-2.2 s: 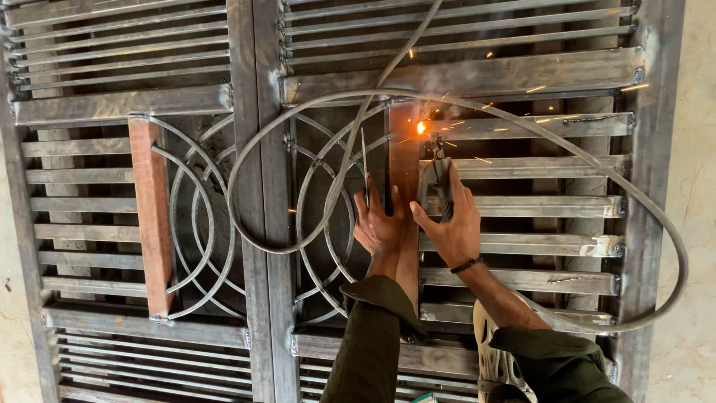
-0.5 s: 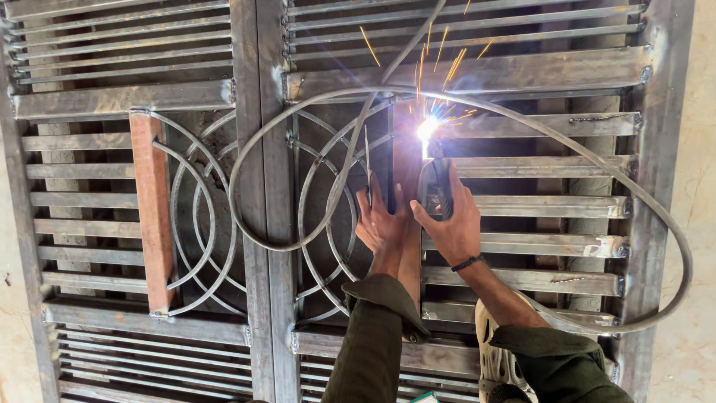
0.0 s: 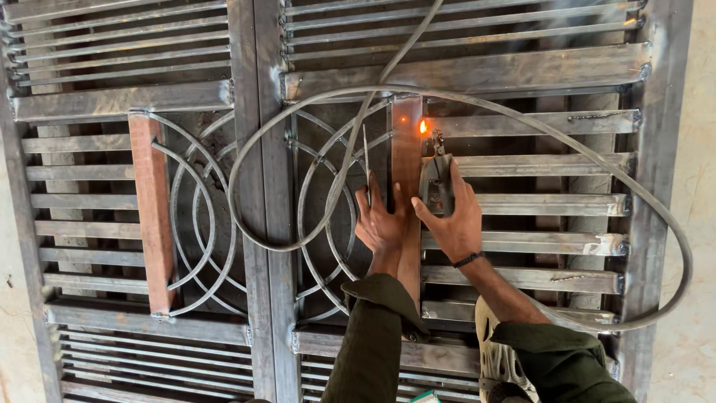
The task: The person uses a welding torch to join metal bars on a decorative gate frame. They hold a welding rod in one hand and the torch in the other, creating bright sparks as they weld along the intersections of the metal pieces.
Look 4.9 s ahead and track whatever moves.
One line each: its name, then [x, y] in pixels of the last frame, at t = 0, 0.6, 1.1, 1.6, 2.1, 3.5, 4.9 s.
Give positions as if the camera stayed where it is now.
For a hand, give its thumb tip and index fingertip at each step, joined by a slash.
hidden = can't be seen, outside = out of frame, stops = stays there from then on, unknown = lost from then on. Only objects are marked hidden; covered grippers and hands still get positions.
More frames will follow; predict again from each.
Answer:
right hand: [414, 203]/[456, 159] [413, 205]/[455, 160] [412, 205]/[440, 176] [410, 207]/[447, 159] [408, 205]/[450, 161] stops

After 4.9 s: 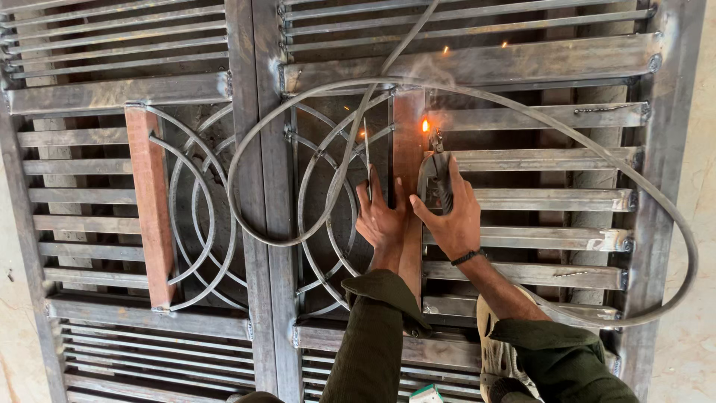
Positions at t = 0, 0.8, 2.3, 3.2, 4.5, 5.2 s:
right hand: [411, 200]/[454, 156] [410, 200]/[453, 155] [413, 201]/[454, 157] [414, 198]/[456, 154] [415, 187]/[458, 143] [413, 181]/[451, 144]

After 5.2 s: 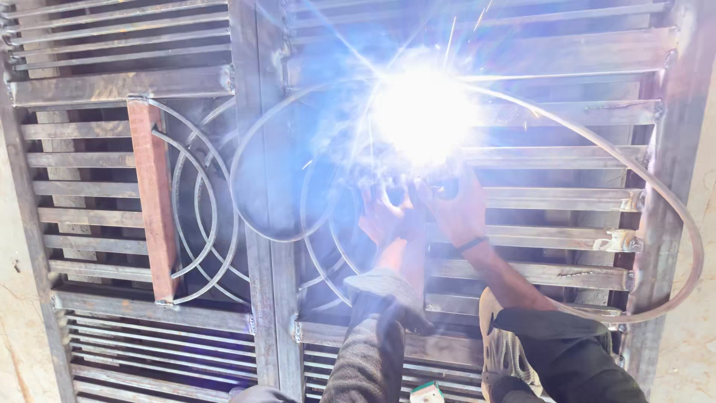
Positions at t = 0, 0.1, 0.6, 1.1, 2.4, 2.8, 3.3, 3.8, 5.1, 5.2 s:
black welding electrode holder: [444, 179] [446, 179] [455, 181] [536, 230] outside [620, 248] [591, 250] [582, 258] [599, 325] [597, 324]
long thin welding rod: [370, 158] [370, 158] [370, 154] [369, 146] [329, 208] [407, 228] [406, 236] [403, 235] [520, 183] [515, 185]
left hand: [406, 180]/[378, 165] [404, 179]/[376, 164] [402, 174]/[373, 157] [399, 169]/[372, 150] [390, 202]/[415, 187] [441, 240]/[458, 228] [444, 242]/[462, 229] [444, 243]/[460, 230] [348, 211]/[309, 166] [352, 212]/[312, 167]
right hand: [416, 182]/[454, 145] [417, 183]/[460, 141] [436, 203]/[469, 167] [524, 253]/[515, 228] outside [589, 264]/[587, 233] [569, 267]/[577, 254] [559, 280]/[566, 249] [566, 357]/[621, 294] [566, 354]/[617, 288]

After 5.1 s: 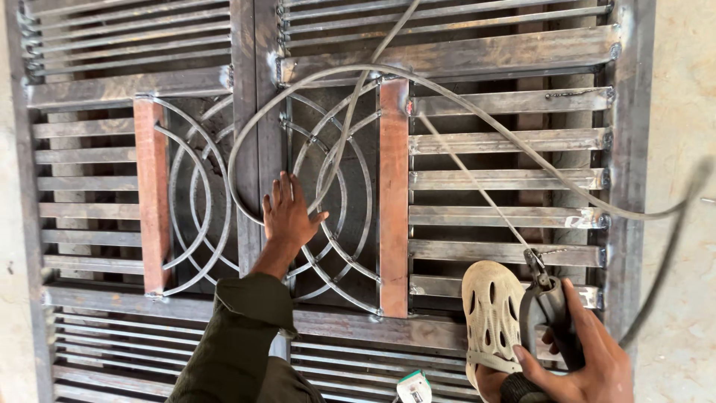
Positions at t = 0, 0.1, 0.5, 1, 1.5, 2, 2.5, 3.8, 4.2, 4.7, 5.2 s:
black welding electrode holder: [550, 317] [550, 317] [551, 322] [542, 319] [536, 318] [543, 317] [545, 318] [537, 311] [536, 306] [501, 318] [535, 312]
long thin welding rod: [475, 184] [472, 186] [473, 195] [466, 195] [466, 200] [467, 192] [469, 189] [462, 192] [460, 189] [420, 203] [463, 190]
left hand: [328, 215]/[293, 173] [331, 217]/[295, 174] [390, 232]/[360, 176] [395, 247]/[383, 183] stops
right hand: [520, 349]/[570, 286] [521, 347]/[568, 281] [524, 350]/[569, 289] [519, 352]/[561, 287] [515, 348]/[560, 289] [516, 350]/[559, 284] [519, 349]/[561, 285] [517, 345]/[559, 282] [514, 346]/[556, 276] [502, 363]/[523, 293] [513, 346]/[558, 283]

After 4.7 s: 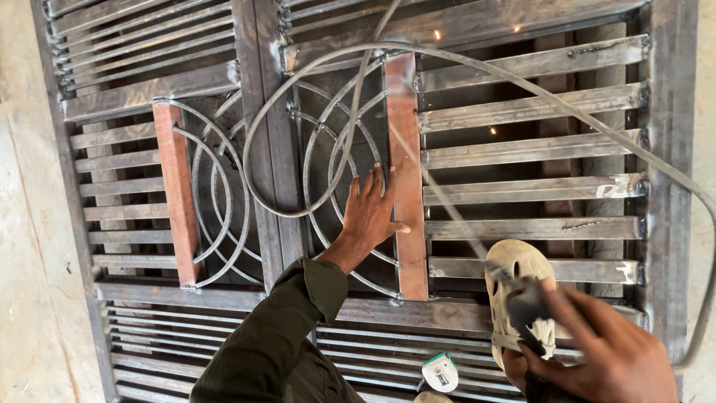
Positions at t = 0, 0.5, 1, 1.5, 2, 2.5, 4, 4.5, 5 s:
black welding electrode holder: [529, 308] [568, 300] [568, 302] [565, 301] [560, 300] [586, 295] [567, 289] [532, 309] [555, 292]
long thin welding rod: [436, 188] [484, 171] [482, 176] [482, 172] [479, 176] [493, 166] [487, 166] [454, 192] [477, 168]
right hand: [532, 354]/[553, 281] [544, 336]/[595, 268] [539, 343]/[590, 268] [541, 337]/[591, 266] [537, 338]/[585, 266] [573, 314]/[600, 268] [530, 335]/[593, 262] [518, 351]/[542, 282] [520, 340]/[578, 263]

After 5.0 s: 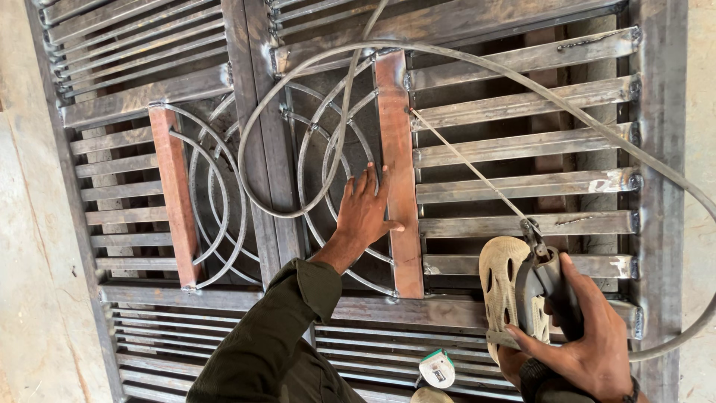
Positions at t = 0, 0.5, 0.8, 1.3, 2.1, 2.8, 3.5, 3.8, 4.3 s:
right hand: [514, 334]/[570, 256] [510, 330]/[565, 254] [513, 333]/[567, 253] [514, 327]/[569, 253] [517, 331]/[571, 254] [517, 326]/[569, 254] [516, 326]/[570, 253] [516, 326]/[569, 253] [529, 318]/[577, 251]

